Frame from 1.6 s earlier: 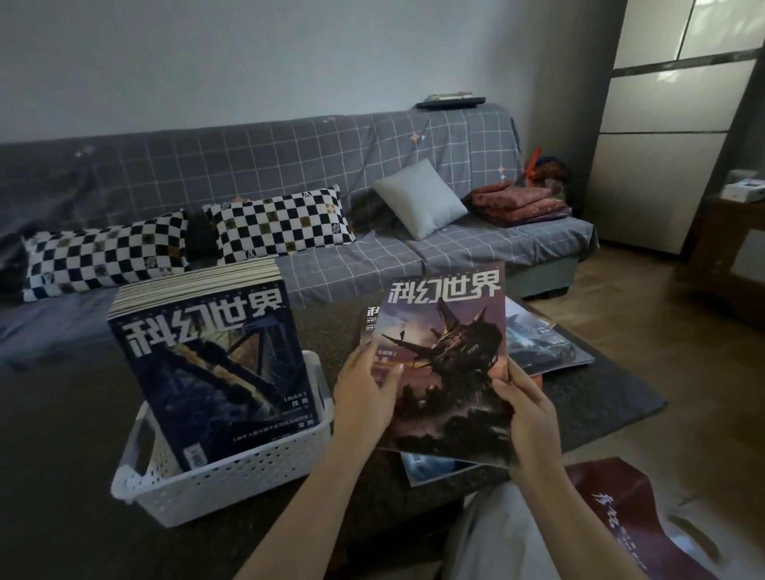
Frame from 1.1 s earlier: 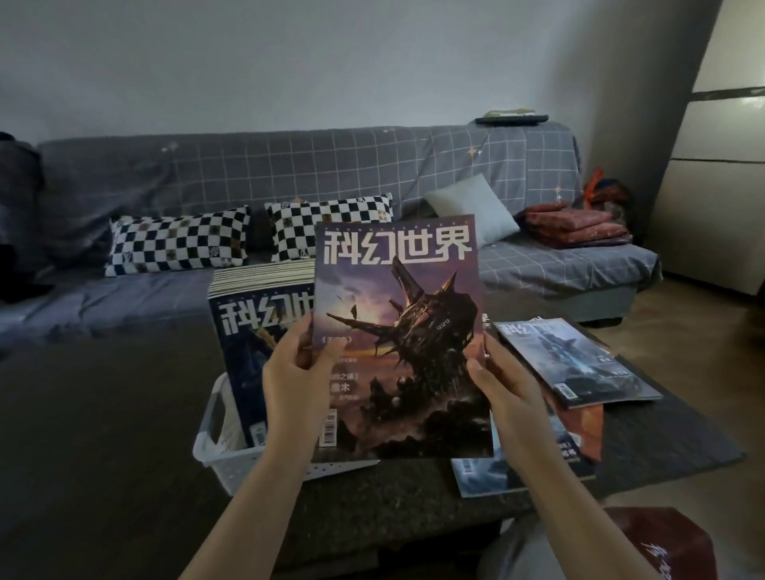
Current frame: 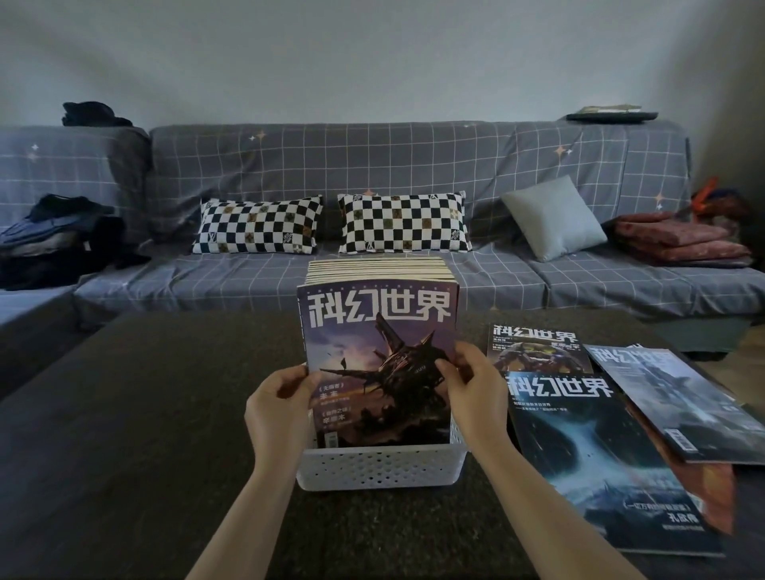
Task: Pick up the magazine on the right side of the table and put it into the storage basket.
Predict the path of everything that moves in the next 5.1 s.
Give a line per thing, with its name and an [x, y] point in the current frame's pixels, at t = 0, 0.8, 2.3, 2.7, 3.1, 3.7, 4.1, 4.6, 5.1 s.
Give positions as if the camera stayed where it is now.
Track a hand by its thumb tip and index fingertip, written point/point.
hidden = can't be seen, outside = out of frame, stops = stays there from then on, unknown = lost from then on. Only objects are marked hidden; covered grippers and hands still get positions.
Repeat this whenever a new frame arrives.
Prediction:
purple magazine with spiked spaceship cover: [381, 373] [383, 376] [360, 363] [360, 363] [360, 363] [360, 363] hidden hidden hidden
dark teal magazine with glowing space cover: [594, 447] [594, 447] [594, 447] [591, 452] [596, 442] [480, 346] [386, 314] [386, 371] [387, 376]
left hand: [316, 372]/[308, 369] [317, 377]/[304, 361] [546, 425]/[544, 409] [558, 450]/[515, 422] [557, 441]/[541, 407] [413, 364]/[410, 334] [321, 345]/[317, 320] [333, 393]/[324, 388] [325, 391]/[309, 384]
right hand: [439, 360]/[442, 347] [434, 369]/[456, 341] [601, 442]/[597, 426] [641, 468]/[657, 455] [642, 468]/[664, 460] [546, 375]/[551, 366] [445, 341]/[456, 332] [440, 390]/[451, 385] [438, 395]/[450, 381]

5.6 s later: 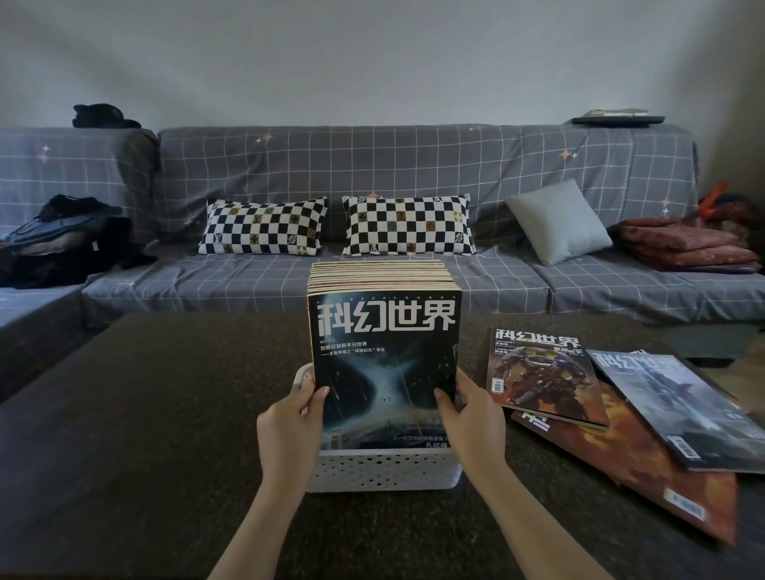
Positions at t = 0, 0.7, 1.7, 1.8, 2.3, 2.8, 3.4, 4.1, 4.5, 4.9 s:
brown magazine with armored robot cover: [544, 375] [544, 375] [544, 375] [544, 375] [544, 375] [558, 373] [597, 417] [514, 338] [404, 319] [388, 358]
left hand: [321, 390]/[310, 376] [341, 358]/[331, 333] [440, 396]/[444, 385] [480, 395]/[487, 387] [531, 383]/[521, 371] [525, 388]/[490, 375] [551, 422]/[530, 387] [438, 362]/[438, 348] [339, 368]/[336, 360] [335, 404]/[326, 401]
right hand: [437, 386]/[445, 357] [410, 363]/[434, 330] [485, 389]/[492, 365] [519, 391]/[519, 375] [595, 400]/[602, 394] [594, 405]/[607, 410] [638, 463]/[639, 482] [563, 389]/[575, 364] [452, 372]/[463, 353] [434, 399]/[443, 380]

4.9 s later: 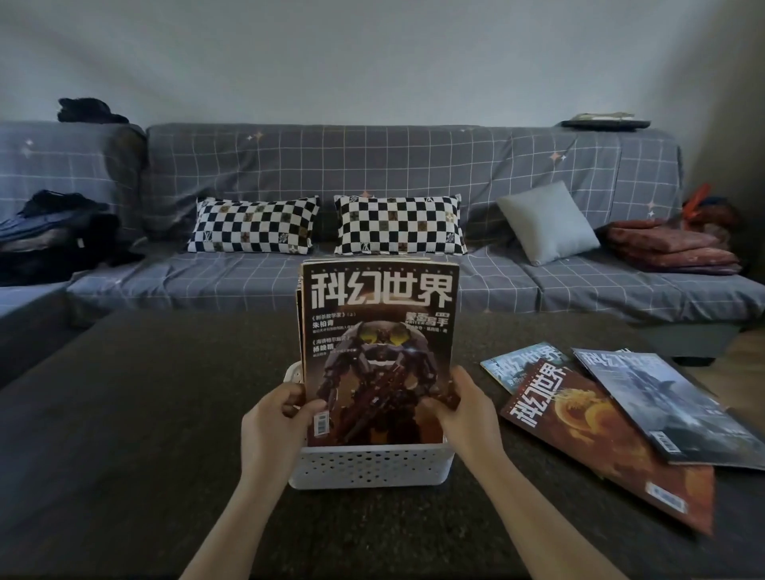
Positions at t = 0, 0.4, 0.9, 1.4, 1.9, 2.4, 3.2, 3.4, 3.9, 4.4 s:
brown magazine with armored robot cover: [378, 355] [376, 377] [373, 375] [374, 373] [357, 375] stops
pale gray magazine with rocket tower cover: [669, 403] [669, 403] [669, 403] [669, 403] [669, 403] [669, 403] [676, 402] [660, 407] [578, 355] [431, 313]
left hand: [324, 401]/[315, 398] [319, 393]/[310, 399] [306, 388]/[298, 370] [317, 394]/[307, 389] [503, 400]/[503, 391] [611, 411]/[599, 401] [658, 413]/[642, 410] [644, 420]/[639, 417] [525, 388]/[524, 378] [358, 368]/[364, 356]
right hand: [423, 396]/[432, 377] [424, 396]/[435, 379] [418, 387]/[438, 349] [432, 393]/[447, 358] [543, 412]/[548, 392] [663, 439]/[671, 430] [682, 456]/[692, 444] [679, 453]/[703, 442] [617, 406]/[637, 393] [488, 362]/[495, 353]

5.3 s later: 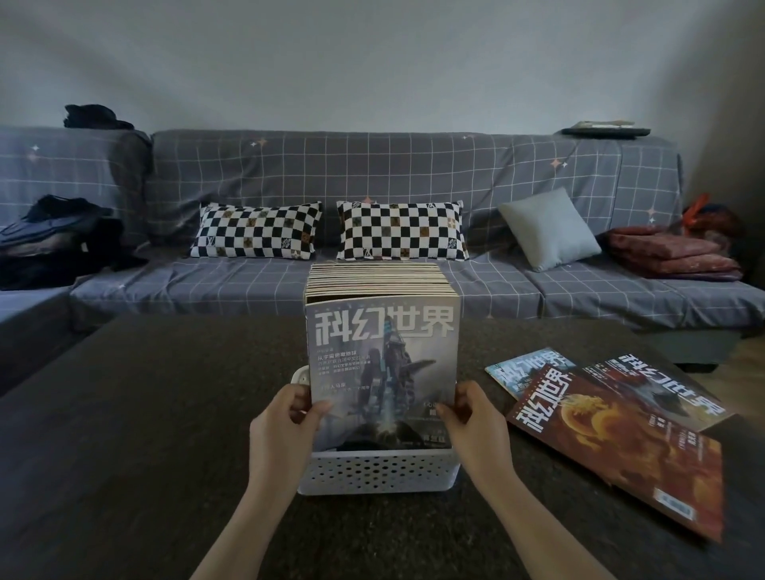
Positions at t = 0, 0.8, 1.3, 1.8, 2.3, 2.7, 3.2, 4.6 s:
orange magazine with golden dragon cover: [613, 438] [613, 438] [613, 438] [613, 438] [613, 438] [611, 432] [610, 423] [419, 336]
left hand: [327, 402]/[320, 402] [323, 394]/[305, 365] [322, 391]/[297, 365] [410, 410]/[405, 398] [564, 423]/[567, 413] [567, 438]/[530, 423] [628, 450]/[563, 417] [366, 365]/[355, 330]
right hand: [435, 405]/[445, 402] [426, 390]/[445, 358] [427, 393]/[455, 354] [479, 409]/[489, 380] [626, 455]/[630, 433] [658, 479]/[693, 468] [643, 475]/[685, 472] [485, 369]/[490, 367]

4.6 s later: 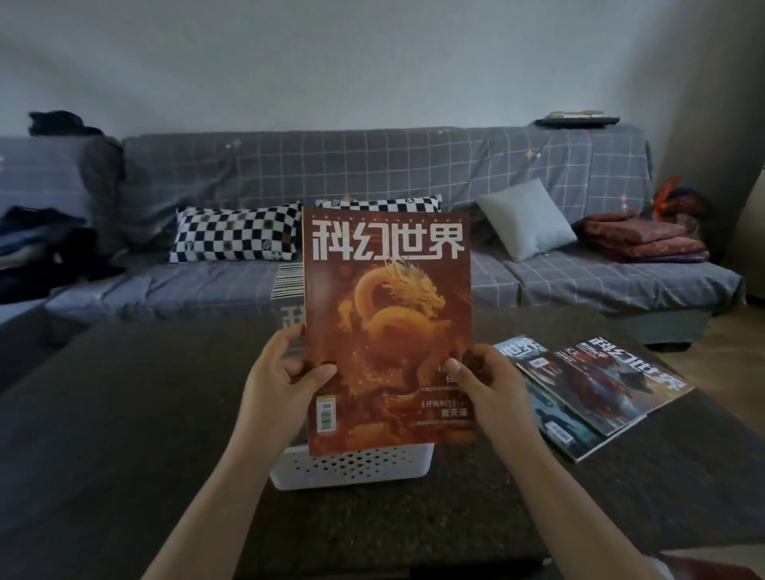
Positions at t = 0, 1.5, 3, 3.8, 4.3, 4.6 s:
orange magazine with golden dragon cover: [388, 330] [356, 377] [322, 374] stops
red and tan magazine with dark creature cover: [606, 383] [606, 383] [606, 383] [604, 389] [585, 410] [522, 355]
left hand: [330, 360]/[317, 327] [290, 402]/[276, 380] [541, 384]/[540, 369] [567, 386]/[540, 378] [538, 396]/[530, 379] [464, 365]/[456, 351]
right hand: [446, 358]/[452, 355] [394, 389]/[418, 351] [581, 409]/[586, 394] [611, 419]/[638, 412] [630, 445]/[642, 434] [575, 390]/[583, 373]

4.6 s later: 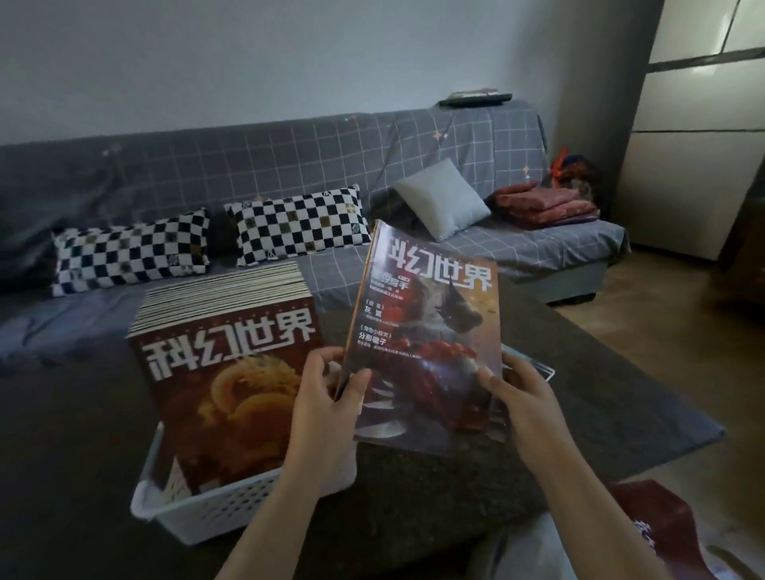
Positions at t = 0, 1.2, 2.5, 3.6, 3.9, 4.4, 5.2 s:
red and tan magazine with dark creature cover: [424, 344] [260, 394] [257, 400] [241, 401] stops
light blue magazine with giant mech cover: [530, 365] [530, 365] [530, 365] [530, 365] [473, 354] [486, 363] [387, 372]
left hand: [365, 368]/[353, 355] [192, 446]/[171, 449] [185, 437]/[159, 408] [459, 386]/[434, 370] [464, 382]/[437, 371] [464, 378]/[456, 379] [344, 387]/[343, 371]
right hand: [477, 370]/[482, 351] [319, 410]/[325, 400] [305, 407]/[324, 362] [494, 379]/[498, 363] [500, 369]/[512, 356] [507, 389]/[536, 373] [451, 365]/[440, 360]

